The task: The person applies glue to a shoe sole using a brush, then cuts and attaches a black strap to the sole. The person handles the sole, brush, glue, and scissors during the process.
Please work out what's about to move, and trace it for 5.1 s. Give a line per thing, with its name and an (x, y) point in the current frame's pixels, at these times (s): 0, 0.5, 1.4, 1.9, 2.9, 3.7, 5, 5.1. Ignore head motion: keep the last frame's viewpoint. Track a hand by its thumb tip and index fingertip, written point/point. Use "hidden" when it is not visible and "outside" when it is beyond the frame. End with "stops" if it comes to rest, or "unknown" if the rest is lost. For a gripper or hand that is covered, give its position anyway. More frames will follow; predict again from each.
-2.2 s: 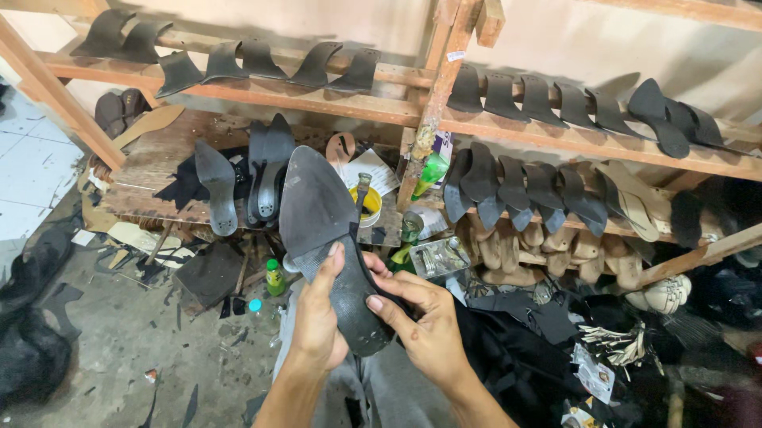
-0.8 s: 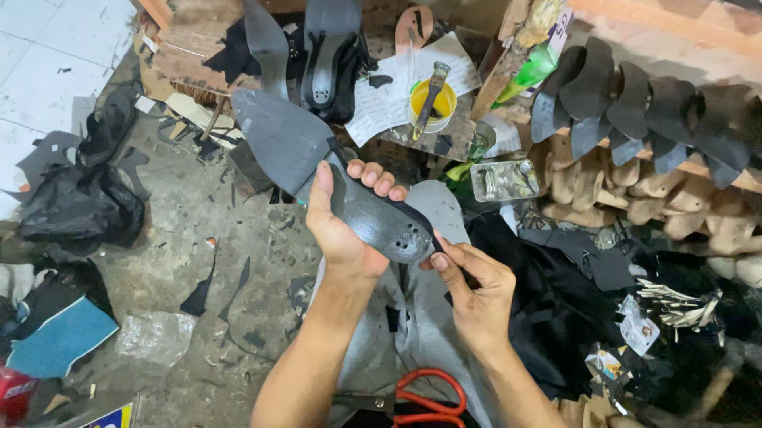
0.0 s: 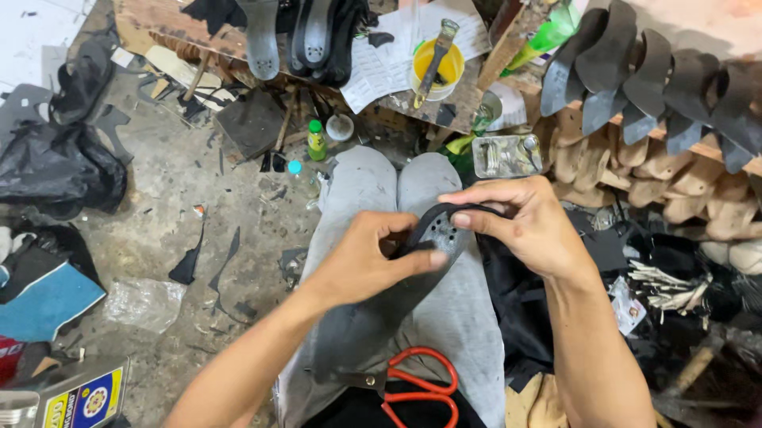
dark grey pointed shoe sole: (379, 300) (387, 288) (396, 275) (369, 261) (359, 261) (350, 244) (368, 199) (361, 201)
black fabric strap: (443, 209) (408, 181) (392, 171) (352, 187) (334, 183) (308, 183) (366, 205) (357, 206)
red-handled scissors: (393, 383) (393, 383) (393, 383) (393, 383) (393, 383) (393, 383) (399, 350) (407, 352)
left hand: (428, 253)/(428, 252) (394, 219)/(392, 231) (384, 209)/(407, 204) (321, 174)/(358, 192) (325, 185)/(358, 204) (327, 202)/(363, 218) (369, 175)/(385, 188) (362, 174)/(379, 186)
right hand: (463, 222)/(454, 200) (466, 227)/(461, 207) (414, 254)/(419, 227) (433, 266)/(426, 245) (439, 258)/(430, 254) (409, 277)/(408, 253) (414, 356)/(406, 356) (425, 359)/(416, 358)

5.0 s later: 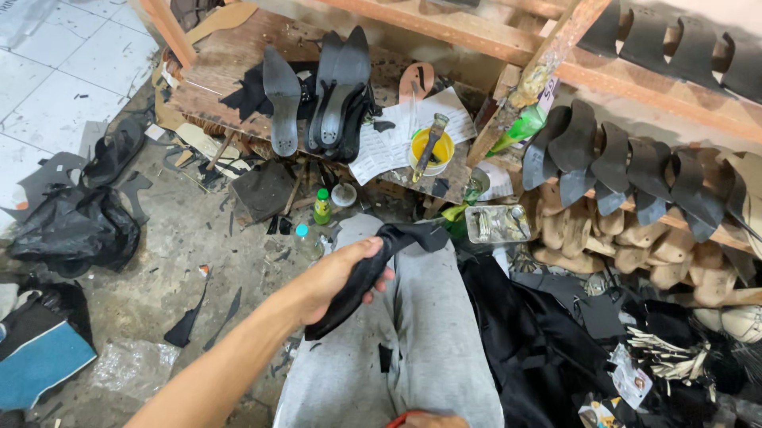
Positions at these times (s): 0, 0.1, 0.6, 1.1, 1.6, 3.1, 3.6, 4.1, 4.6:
dark grey pointed shoe sole: (371, 264) (365, 265) (393, 265) (365, 277) (371, 278) (369, 285) (367, 284) (364, 286) (362, 280)
black fabric strap: (369, 269) (362, 270) (409, 269) (361, 286) (359, 293) (357, 301) (345, 317) (348, 308) (341, 311)
red-handled scissors: (398, 422) (406, 425) (488, 243) (522, 257) (456, 331) (449, 313) (435, 305) (437, 308) (444, 316)
left hand: (373, 242)/(387, 254) (367, 241)/(382, 252) (403, 279)/(398, 239) (381, 248)/(394, 254) (385, 258)/(399, 246) (380, 268)/(393, 264) (382, 268)/(390, 249) (382, 264)/(389, 248) (376, 262)/(378, 241)
right hand: outside outside (431, 278)/(461, 259) (489, 284)/(492, 285) (447, 358)/(456, 337) (433, 347)/(457, 299) (421, 343)/(450, 297) (427, 337)/(447, 329) (445, 333)/(457, 336)

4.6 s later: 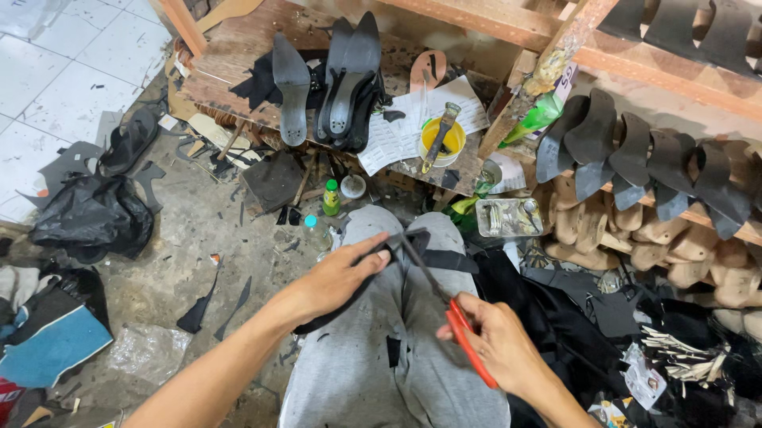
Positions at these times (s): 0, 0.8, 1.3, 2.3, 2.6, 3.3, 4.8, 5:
dark grey pointed shoe sole: (369, 271) (408, 272) (414, 270) (429, 252) (427, 252) (435, 291) (415, 264) (401, 254)
black fabric strap: (348, 302) (398, 286) (404, 292) (419, 307) (419, 307) (406, 325) (429, 319) (419, 312)
red-handled scissors: (452, 309) (437, 417) stops
left hand: (384, 253)/(387, 232) (411, 315)/(417, 222) (441, 319)/(420, 213) (426, 269)/(428, 232) (424, 269)/(425, 234) (406, 271)/(448, 266) (390, 246)/(395, 252) (372, 234)/(377, 242)
right hand: (452, 326)/(465, 330) (417, 309)/(430, 265) (445, 281)/(455, 280) (440, 275)/(444, 267) (438, 276)/(441, 272) (440, 265)/(457, 238) (429, 257)/(422, 234) (415, 287)/(410, 267)

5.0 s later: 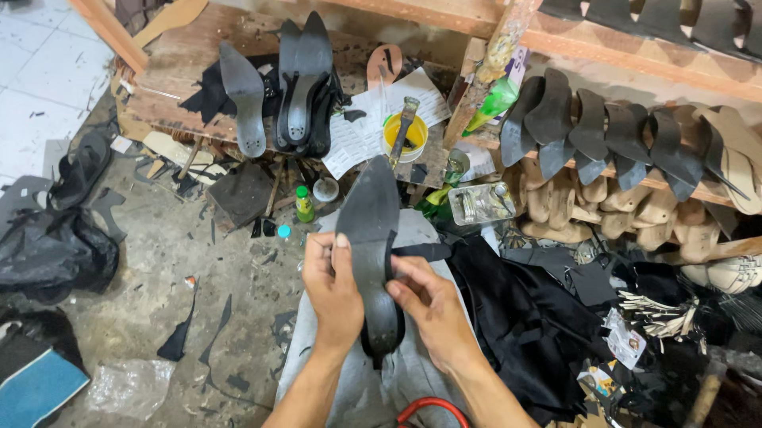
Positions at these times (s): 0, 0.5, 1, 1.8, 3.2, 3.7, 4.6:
dark grey pointed shoe sole: (373, 256) (353, 237) (386, 336) (368, 313) (365, 279) (377, 288) (341, 253)
black fabric strap: (398, 311) (407, 246) (401, 245) (359, 203) (395, 309) (405, 340) (377, 285)
left hand: (340, 239)/(346, 247) (284, 259)/(324, 245) (410, 314)/(397, 313) (356, 256)/(363, 274) (343, 253)/(355, 234) (361, 268)/(372, 259) (309, 246)/(316, 234)
right hand: (391, 287)/(384, 267) (440, 267)/(424, 276) (425, 243)/(421, 264) (388, 297)/(384, 278) (391, 322)/(379, 309) (409, 279)/(401, 290) (387, 315)/(377, 319)

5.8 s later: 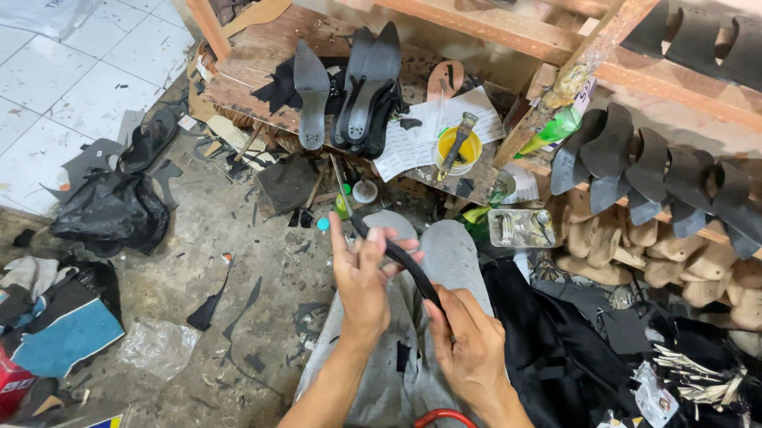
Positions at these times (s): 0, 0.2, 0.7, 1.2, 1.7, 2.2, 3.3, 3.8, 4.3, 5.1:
dark grey pointed shoe sole: (393, 252) (411, 257) (447, 315) (452, 317) (424, 310) (413, 290) (407, 283) (418, 287) (407, 351) (386, 322)
black fabric strap: (419, 276) (440, 264) (473, 256) (465, 226) (432, 227) (417, 211) (400, 206) (426, 202) (433, 257) (446, 269)
left hand: (375, 236)/(333, 214) (361, 227)/(303, 207) (442, 306)/(431, 312) (440, 295)/(443, 276) (404, 232)/(434, 240) (398, 227)/(424, 231) (385, 233)/(414, 242) (397, 279)/(409, 266) (409, 287)/(405, 310) (388, 286)/(418, 284)
right hand: (429, 303)/(433, 285) (463, 288)/(466, 276) (494, 264)/(488, 266) (478, 249)/(464, 257) (431, 290)/(424, 308) (427, 307)/(413, 313) (432, 305)/(411, 308) (435, 310)/(417, 313) (447, 288)/(442, 302) (465, 268)/(460, 278)

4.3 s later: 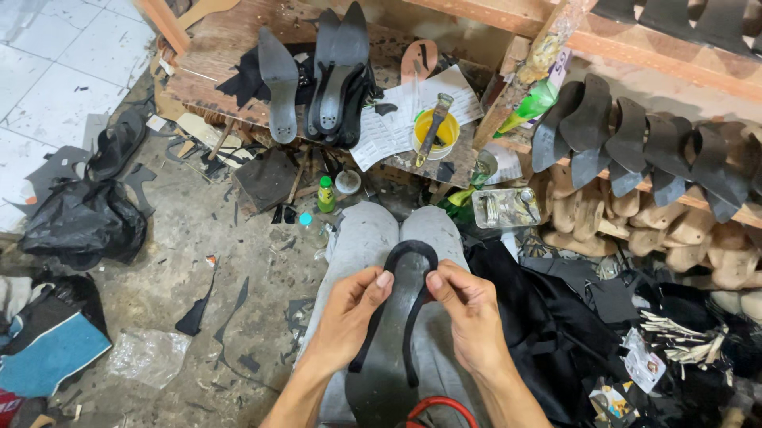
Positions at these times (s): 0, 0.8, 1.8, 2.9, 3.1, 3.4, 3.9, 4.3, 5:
dark grey pointed shoe sole: (391, 345) (366, 318) (392, 243) (387, 230) (366, 231) (395, 174) (345, 59) stops
black fabric strap: (412, 246) (426, 258) (426, 302) (400, 278) (406, 275) (420, 217) (357, 86) (345, 95) (345, 95)
left hand: (391, 278)/(390, 302) (367, 280)/(400, 274) (399, 260)/(404, 243) (363, 217)/(404, 206) (342, 201)/(389, 197) (371, 203)/(395, 199) (333, 82)/(320, 66) (378, 167)/(384, 152) (377, 215)/(386, 204)
right hand: (430, 275)/(426, 290) (447, 253)/(443, 264) (425, 257)/(424, 247) (395, 315)/(408, 278) (399, 306)/(407, 282) (412, 250)/(401, 248) (462, 257)/(452, 252) (506, 275)/(497, 271) (431, 261)/(429, 258)

